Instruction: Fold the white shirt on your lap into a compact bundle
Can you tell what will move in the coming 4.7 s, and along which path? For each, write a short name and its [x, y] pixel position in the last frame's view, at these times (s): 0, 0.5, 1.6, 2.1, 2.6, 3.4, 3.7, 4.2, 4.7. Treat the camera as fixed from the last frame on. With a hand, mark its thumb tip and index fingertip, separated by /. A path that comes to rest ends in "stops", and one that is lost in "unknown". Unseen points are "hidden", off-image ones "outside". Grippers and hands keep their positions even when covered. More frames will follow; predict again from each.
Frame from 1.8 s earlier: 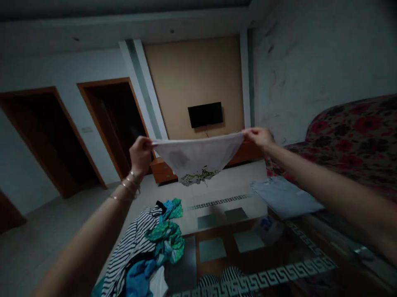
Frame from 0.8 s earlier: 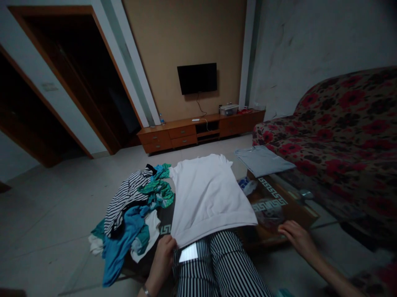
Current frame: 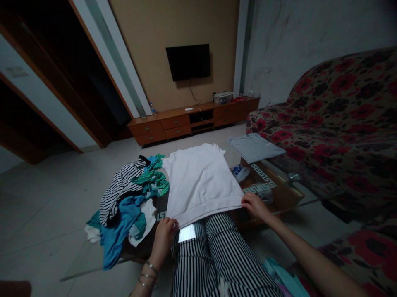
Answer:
white hooded shirt with green print: [200, 181] [203, 185] [208, 197] [203, 189] stops
left hand: [176, 226]/[178, 226] [172, 233]/[177, 234] [177, 249]/[179, 244] [177, 180]/[178, 176] [182, 173]/[182, 169] [174, 175]/[167, 168] [180, 180]/[186, 176] [175, 178]/[177, 177] [181, 176]/[180, 179]
right hand: [242, 203]/[244, 206] [259, 208]/[259, 210] [231, 204]/[230, 203] [169, 164]/[169, 165] [164, 163]/[162, 163] [178, 161]/[180, 161] [179, 162]/[179, 159] [176, 160]/[182, 160] [193, 159]/[193, 156]

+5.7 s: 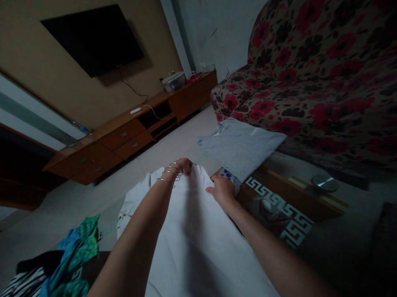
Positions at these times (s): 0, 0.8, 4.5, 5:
white hooded shirt with green print: [189, 235] [188, 255] [210, 277] outside
left hand: [186, 173]/[190, 168] [180, 173]/[180, 171] unknown
right hand: [208, 189]/[211, 184] [209, 213]/[208, 214] [133, 223]/[135, 215] [143, 250]/[148, 232]

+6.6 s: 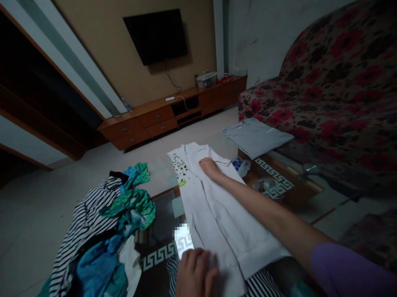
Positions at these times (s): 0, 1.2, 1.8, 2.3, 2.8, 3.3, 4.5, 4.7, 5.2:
white hooded shirt with green print: [217, 213] [208, 193] [203, 200] [214, 209] [217, 215] [214, 219] [211, 220] [210, 217] [213, 216]
right hand: [200, 165]/[200, 165] [212, 162]/[210, 161] [201, 179]/[197, 181] [237, 194]/[235, 185] [279, 236]/[273, 229] [278, 268]/[263, 251] [241, 242]/[228, 238] [232, 234]/[226, 233] [194, 176]/[187, 175]

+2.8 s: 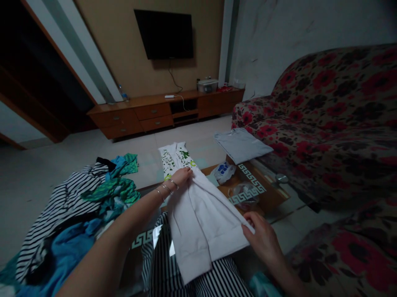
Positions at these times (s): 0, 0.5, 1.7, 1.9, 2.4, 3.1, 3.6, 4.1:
white hooded shirt with green print: [197, 208] [194, 211] [191, 212] [191, 210] [194, 210] [193, 212] [191, 214] [186, 209]
left hand: [188, 175]/[190, 177] [182, 175]/[186, 172] [190, 183]/[191, 177] [192, 185]/[191, 177] [176, 183]/[177, 177] [182, 188]/[179, 179] [181, 189]/[178, 179] [191, 233]/[196, 218]
right hand: [245, 228]/[242, 222] [240, 254]/[230, 238] [214, 231]/[203, 227] [207, 225]/[202, 224] [182, 172]/[175, 171] [179, 172]/[180, 173] [177, 173]/[176, 170] [186, 200]/[184, 194]

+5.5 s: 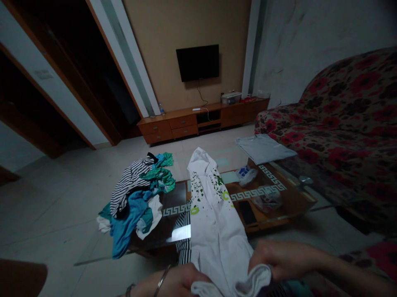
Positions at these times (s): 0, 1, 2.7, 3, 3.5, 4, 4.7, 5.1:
white hooded shirt with green print: [213, 219] [209, 194] [210, 196] [210, 197] [211, 199] [212, 201] [211, 198] [209, 198]
right hand: [266, 285]/[270, 293] [221, 175]/[220, 173] [229, 222]/[225, 217] [230, 194]/[218, 190] [210, 183]/[213, 183] [219, 189]/[219, 188] [224, 181]/[223, 179] [211, 194]/[209, 189]

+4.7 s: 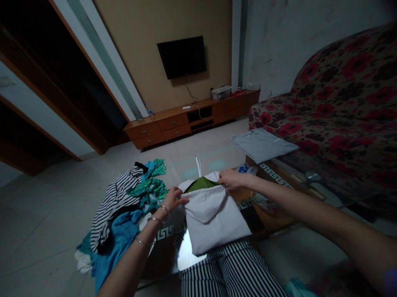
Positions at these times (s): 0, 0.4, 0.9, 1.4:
left hand: [187, 199]/[183, 199] [186, 198]/[184, 193] [189, 199]/[183, 194] [201, 205]/[197, 195]
right hand: [225, 190]/[223, 187] [211, 210]/[209, 203] [222, 225]/[220, 226] [215, 193]/[212, 187]

